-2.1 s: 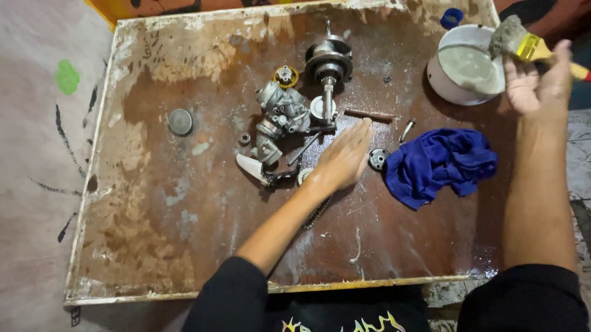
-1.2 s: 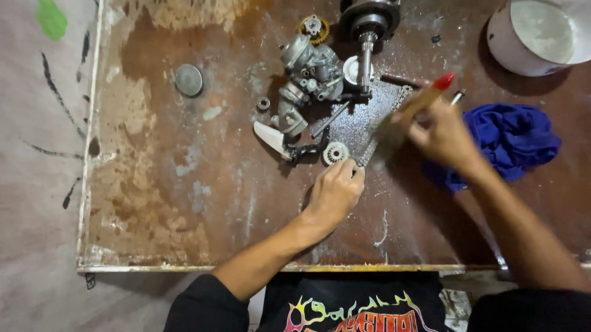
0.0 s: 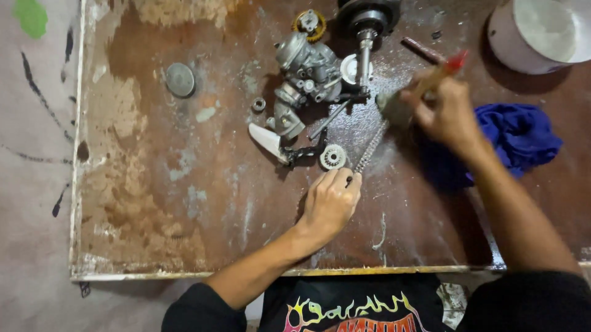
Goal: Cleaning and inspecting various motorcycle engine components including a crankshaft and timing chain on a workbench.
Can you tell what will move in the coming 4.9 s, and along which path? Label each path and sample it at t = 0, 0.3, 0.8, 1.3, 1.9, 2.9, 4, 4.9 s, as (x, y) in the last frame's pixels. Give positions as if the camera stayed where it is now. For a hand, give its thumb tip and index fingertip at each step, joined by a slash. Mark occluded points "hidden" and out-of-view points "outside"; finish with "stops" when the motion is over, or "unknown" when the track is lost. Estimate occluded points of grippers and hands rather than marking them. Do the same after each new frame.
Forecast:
yellow paintbrush with red tip: (417, 89) (407, 122) (405, 133) (416, 119) (394, 165) (376, 154) (441, 89) (496, 53)
metal timing chain: (371, 148) (367, 157) (398, 111) (373, 151) (403, 117) (405, 108) (387, 139) (397, 140)
left hand: (349, 186)/(355, 174) (346, 190)/(358, 171) (348, 188)/(358, 176) (348, 193)/(352, 180) (349, 185)/(351, 185) (343, 196)/(344, 191) (353, 189)/(347, 187) (358, 202)/(344, 193)
right hand: (407, 97)/(409, 89) (393, 131)/(390, 125) (395, 140)/(394, 136) (399, 128)/(399, 122) (381, 168)/(382, 163) (390, 143)/(378, 135) (435, 77)/(439, 74) (487, 76)/(509, 43)

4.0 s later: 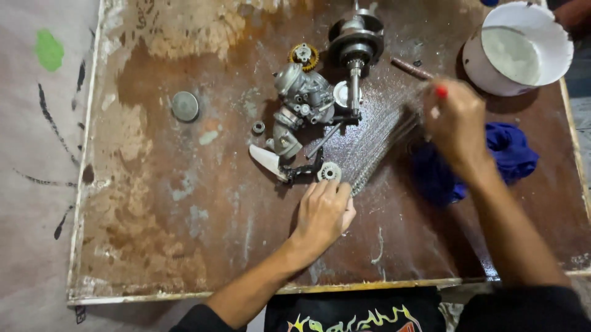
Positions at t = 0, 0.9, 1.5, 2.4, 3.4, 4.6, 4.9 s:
yellow paintbrush with red tip: (427, 103) (474, 72) (472, 68) (472, 68) (467, 70) (426, 107) (414, 95)
metal timing chain: (379, 150) (389, 152) (378, 157) (371, 140) (381, 145) (363, 168) (369, 160)
left hand: (348, 198)/(342, 196) (353, 211)/(339, 202) (342, 216)/(335, 206) (330, 202)/(333, 198) (358, 212)/(359, 195) (348, 212)/(351, 199) (352, 211)/(354, 199)
right hand: (421, 94)/(424, 91) (468, 94)/(486, 64) (424, 124)/(415, 110) (429, 87)/(417, 85) (456, 88)/(475, 74) (413, 108)/(416, 99) (414, 96)/(412, 93)

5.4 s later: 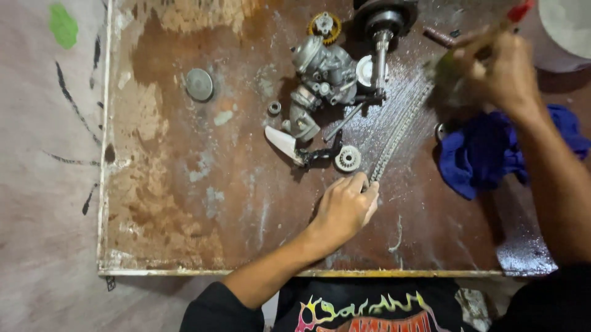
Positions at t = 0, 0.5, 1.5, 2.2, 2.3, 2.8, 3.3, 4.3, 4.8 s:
yellow paintbrush with red tip: (473, 48) (467, 64) (434, 104) (492, 52) (524, 25) (493, 84) (498, 78) (488, 99) (488, 99)
metal timing chain: (399, 132) (398, 135) (389, 158) (401, 140) (405, 138) (422, 115) (424, 85) (415, 115) (385, 156)
left hand: (374, 200)/(375, 185) (376, 197)/(375, 185) (360, 210)/(361, 211) (368, 216)/(362, 212) (369, 218)/(364, 213) (393, 177)/(391, 170) (391, 124)/(388, 123) (418, 94)/(411, 86) (357, 110)/(375, 110)
right hand: (457, 59)/(449, 54) (462, 77)/(454, 75) (425, 121)/(419, 114) (478, 59)/(477, 55) (510, 33)/(507, 26) (488, 69)/(463, 57) (484, 66)/(477, 49) (408, 131)/(399, 139) (401, 176)/(402, 190)

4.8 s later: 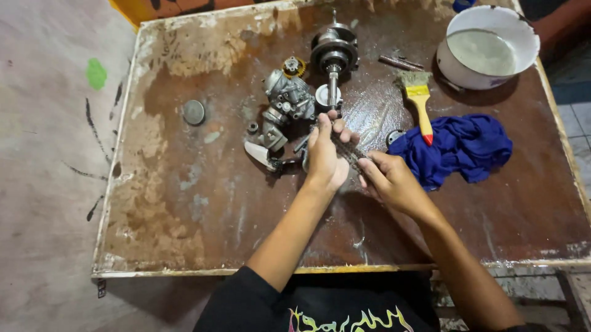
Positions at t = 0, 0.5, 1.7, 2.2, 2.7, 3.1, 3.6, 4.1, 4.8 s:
metal timing chain: (348, 149) (352, 156) (350, 155) (389, 141) (440, 125) (430, 120) (422, 133) (384, 138) (398, 129)
blue cloth: (452, 149) (450, 147) hidden (522, 157) (452, 175) (441, 170) (442, 167) (427, 174) (421, 170)
left hand: (324, 115)/(338, 116) (333, 120)/(339, 123) (341, 123)/(352, 112) (409, 135)/(421, 128) (467, 124)/(468, 131) (439, 118)/(454, 115) (423, 133)/(442, 136) (375, 95)/(391, 94) (417, 94)/(430, 95)
right hand: (362, 165)/(365, 177) (410, 170)/(438, 162) unknown

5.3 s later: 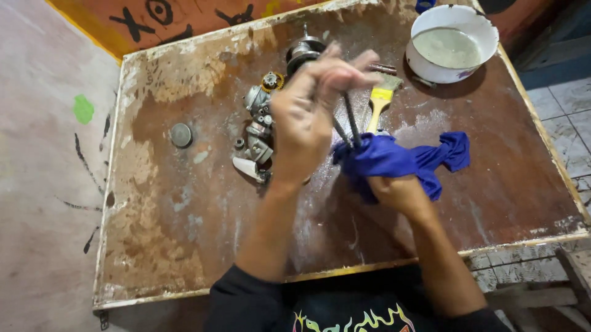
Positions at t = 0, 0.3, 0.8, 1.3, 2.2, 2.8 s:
metal timing chain: (350, 120) (357, 141) (357, 167) (372, 143) (353, 129) (349, 125)
blue cloth: (397, 161) (397, 152) (406, 151) (454, 129) (382, 172) (381, 163)
left hand: (347, 77)/(366, 85) (346, 100)/(346, 81) (359, 160)/(357, 156) (305, 134)/(301, 141) (358, 86)/(351, 80) (370, 105)/(357, 94)
right hand: (374, 159)/(366, 155) (379, 156)/(373, 151) (381, 153)/(376, 144) (500, 126)/(460, 111) (346, 154)/(345, 147) (331, 159)/(318, 152)

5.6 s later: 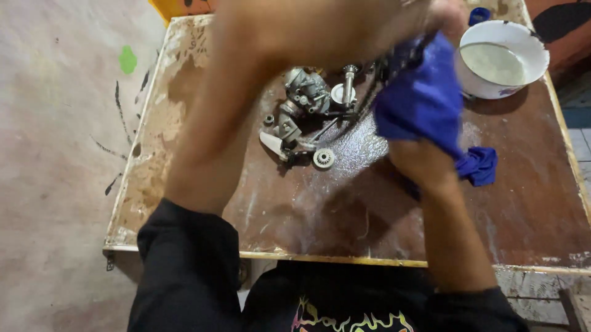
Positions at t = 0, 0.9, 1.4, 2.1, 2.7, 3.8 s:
metal timing chain: (374, 88) (379, 78) (361, 57) (398, 103) (331, 182) (323, 173)
blue cloth: (425, 106) (450, 128) (401, 162) (492, 159) (421, 188) (420, 185)
left hand: (450, 39)/(437, 41) (430, 24)/(417, 5) outside (288, 78)/(292, 85) (269, 179)/(269, 179) (280, 189)/(276, 184)
right hand: (379, 109)/(378, 93) (395, 136)/(391, 113) (403, 141)/(396, 129) (491, 136)/(494, 142) (426, 188)/(411, 182) (476, 210)/(461, 204)

